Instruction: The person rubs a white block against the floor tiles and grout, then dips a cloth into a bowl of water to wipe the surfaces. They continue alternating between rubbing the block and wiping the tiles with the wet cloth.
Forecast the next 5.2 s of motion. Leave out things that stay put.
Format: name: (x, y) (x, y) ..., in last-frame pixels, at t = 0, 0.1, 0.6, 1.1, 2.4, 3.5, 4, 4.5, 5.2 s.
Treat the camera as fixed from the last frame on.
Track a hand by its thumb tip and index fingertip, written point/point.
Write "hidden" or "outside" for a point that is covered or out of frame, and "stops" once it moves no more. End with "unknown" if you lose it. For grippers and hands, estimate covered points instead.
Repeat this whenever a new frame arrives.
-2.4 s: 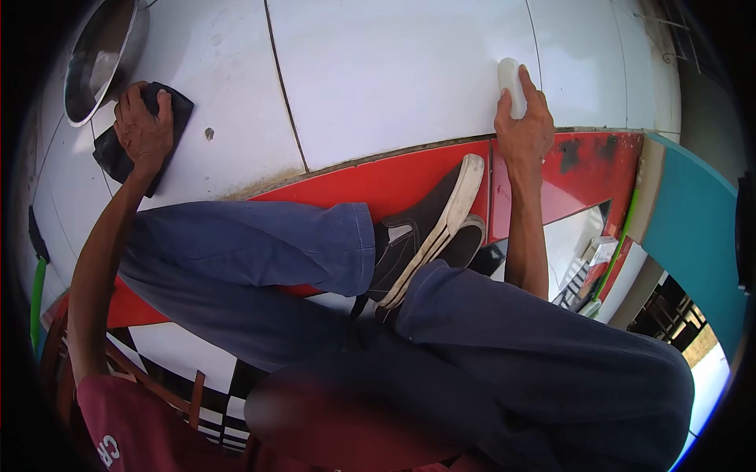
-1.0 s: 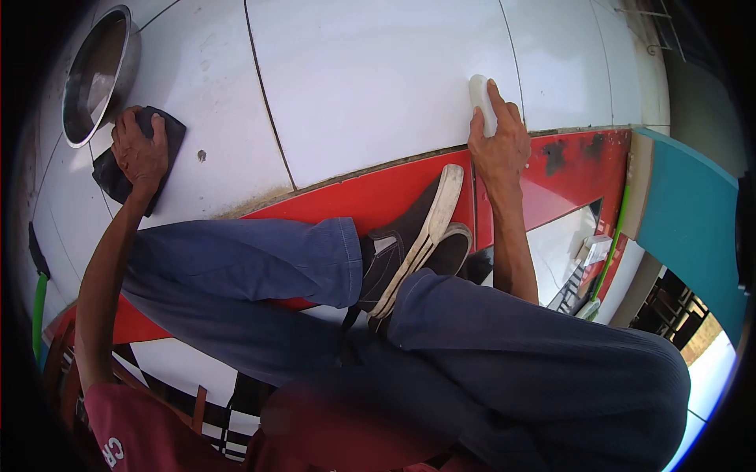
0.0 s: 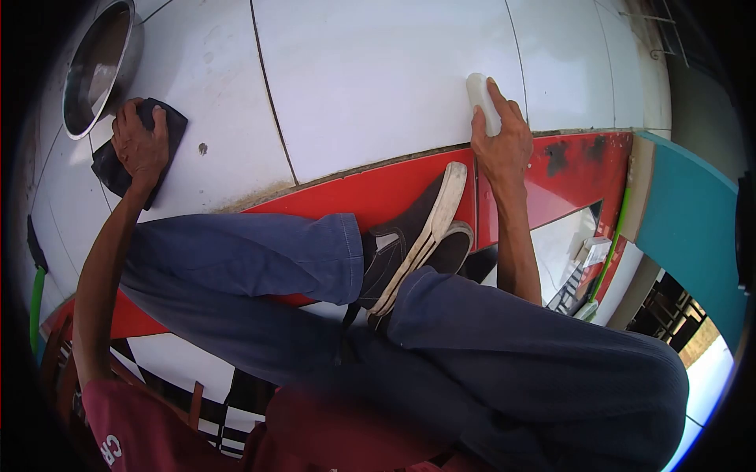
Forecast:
white oblong block: (483, 103) (495, 98) (474, 107) (463, 113) (472, 107) (469, 110) (468, 109) (468, 113) (512, 94)
right hand: (482, 110)/(491, 81) (492, 106)/(504, 78) (467, 118)/(470, 85) (465, 117)/(465, 85) (474, 113)/(476, 82) (466, 118)/(466, 85) (467, 117)/(467, 84) (467, 120)/(466, 88) (505, 100)/(512, 72)

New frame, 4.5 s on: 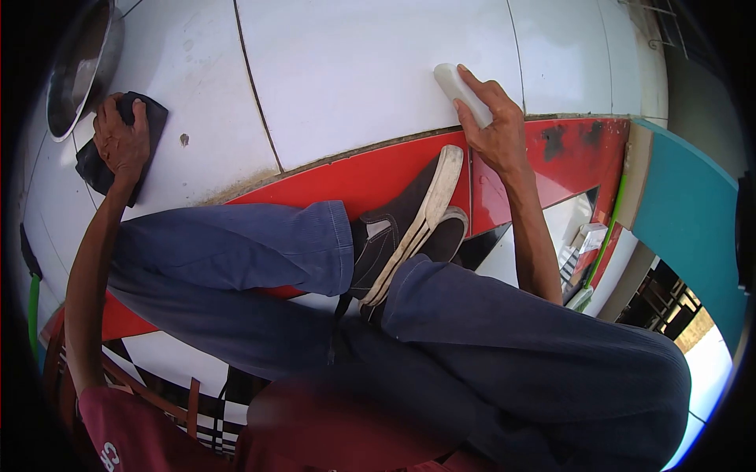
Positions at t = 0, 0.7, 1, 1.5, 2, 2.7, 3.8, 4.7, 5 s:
white oblong block: (462, 94) (509, 75) (497, 78) (499, 78) (496, 79) (475, 87) (508, 74) (507, 75) (519, 70)
right hand: (461, 102)/(460, 68) (501, 81)/(508, 53) (496, 86)/(501, 56) (495, 82)/(501, 53) (487, 90)/(493, 58) (479, 91)/(483, 60) (499, 81)/(504, 52) (503, 81)/(508, 52) (508, 78)/(515, 52)

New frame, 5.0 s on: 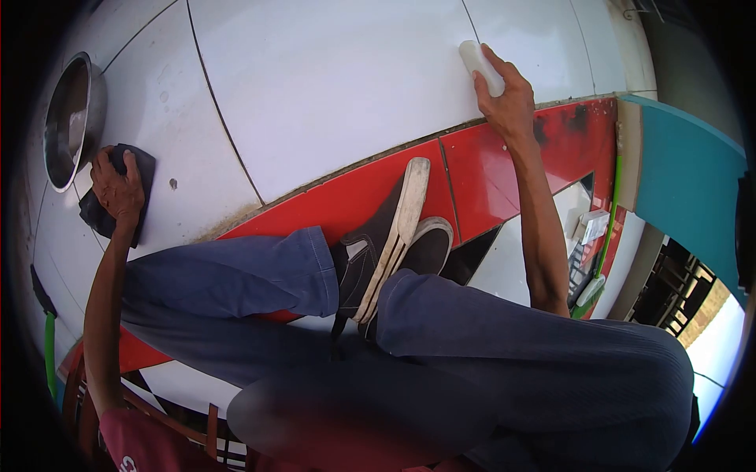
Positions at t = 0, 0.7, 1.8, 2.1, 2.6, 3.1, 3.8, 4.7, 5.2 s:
white oblong block: (481, 67) (456, 81) (475, 72) (482, 66) (440, 95) (431, 97) (428, 102) (485, 67) (464, 83)
right hand: (471, 78)/(474, 49) (455, 87)/(456, 56) (472, 78)/(474, 48) (478, 71)/(482, 44) (441, 102)/(440, 67) (432, 106)/(428, 69) (434, 108)/(431, 74) (483, 73)/(488, 49) (462, 89)/(466, 57)

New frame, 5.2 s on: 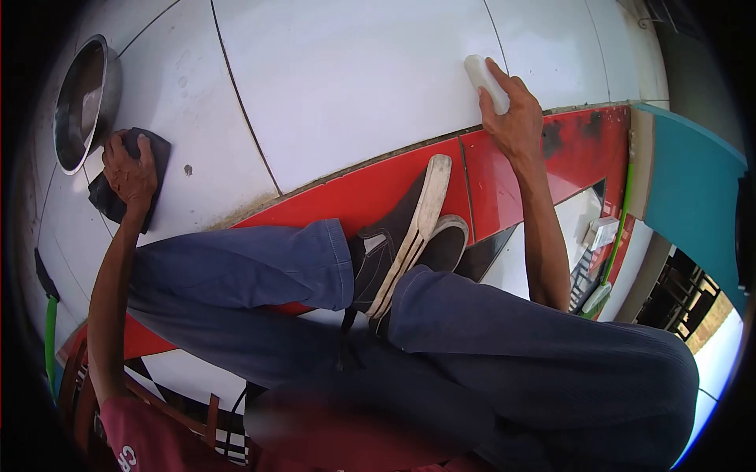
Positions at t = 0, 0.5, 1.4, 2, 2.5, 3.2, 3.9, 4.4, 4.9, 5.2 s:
white oblong block: (486, 84) (461, 93) (485, 81) (490, 81) (480, 91) (473, 85) (560, 90) (546, 70) (532, 64) (524, 66)
right hand: (483, 90)/(488, 59) (457, 106)/(456, 71) (475, 95)/(476, 63) (489, 87)/(489, 58) (483, 102)/(479, 69) (475, 101)/(475, 66) (578, 84)/(554, 70) (545, 73)/(557, 59) (532, 69)/(538, 51) (531, 67)/(537, 48)

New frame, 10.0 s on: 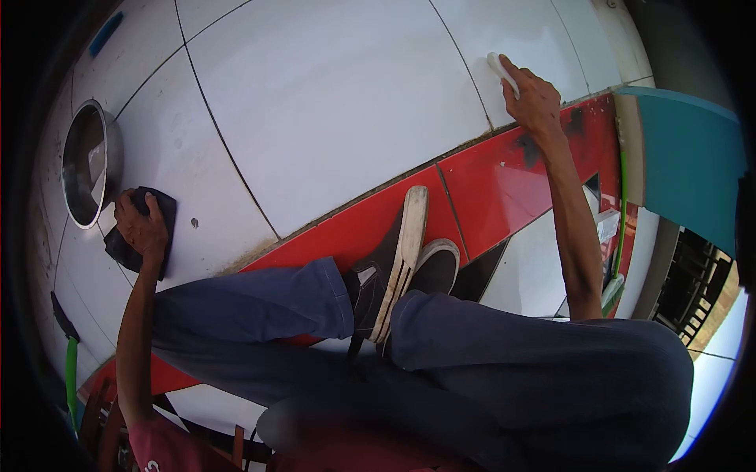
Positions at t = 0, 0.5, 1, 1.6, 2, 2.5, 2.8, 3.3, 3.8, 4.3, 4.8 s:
white oblong block: (503, 73) (501, 75) (508, 71) (492, 78) (490, 76) (503, 75) (502, 74) (498, 74) (505, 72) (613, 103) (602, 137)
dark folded cloth: (143, 231) (143, 232) (143, 232) (142, 232) (143, 232) (143, 232) (143, 232) (144, 232) (143, 233) (149, 240) (480, 10)
left hand: (146, 193)/(132, 190) (146, 193)/(132, 190) (146, 192)/(132, 191) (145, 193)/(132, 190) (146, 194)/(132, 190) (146, 193)/(132, 191) (146, 193)/(132, 190) (145, 194)/(132, 190) (145, 194)/(131, 191) (148, 212)/(129, 217) (526, 24)/(529, 14)
right hand: (506, 80)/(501, 57) (502, 84)/(495, 60) (510, 77)/(504, 53) (499, 84)/(491, 61) (495, 84)/(488, 60) (502, 79)/(500, 55) (504, 77)/(505, 56) (498, 79)/(498, 62) (504, 76)/(505, 57) (617, 101)/(621, 89) (604, 138)/(612, 124)

